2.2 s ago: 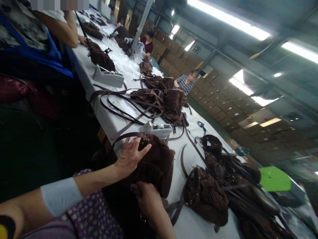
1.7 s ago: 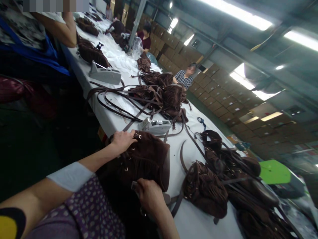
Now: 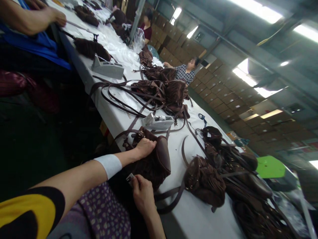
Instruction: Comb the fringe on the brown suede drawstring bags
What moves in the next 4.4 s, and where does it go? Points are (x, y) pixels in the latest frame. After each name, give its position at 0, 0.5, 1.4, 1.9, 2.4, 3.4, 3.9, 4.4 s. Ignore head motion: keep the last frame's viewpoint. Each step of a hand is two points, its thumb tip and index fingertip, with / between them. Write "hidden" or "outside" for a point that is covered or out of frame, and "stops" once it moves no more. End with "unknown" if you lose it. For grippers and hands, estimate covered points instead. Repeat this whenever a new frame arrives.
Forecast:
brown suede fringed drawstring bag: (151, 161) (152, 157) (155, 164) (157, 176) (154, 176) (155, 191) (149, 178) hidden
small metal comb: (131, 179) (126, 204) (192, 194) (192, 182) (196, 195) outside (150, 238) outside
left hand: (154, 148)/(153, 144) (156, 143)/(156, 138) (182, 147)/(177, 141) (195, 154)/(183, 154) (192, 147)/(180, 146) (211, 180)/(200, 169) (201, 154)/(185, 147) unknown
right hand: (133, 177)/(130, 186) (139, 203)/(134, 200) (195, 201)/(190, 189) (175, 180)/(173, 179) (139, 211)/(139, 216) outside/(193, 219) outside/(126, 227) (169, 230)/(160, 219)

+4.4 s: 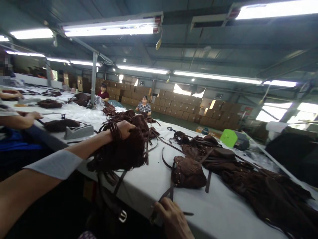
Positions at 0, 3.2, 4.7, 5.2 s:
brown suede fringed drawstring bag: hidden (129, 146) (118, 156) (126, 157)
small metal comb: (171, 212) (158, 232) hidden (156, 195)
right hand: (161, 211)/(153, 208) (131, 236)/(126, 238) unknown

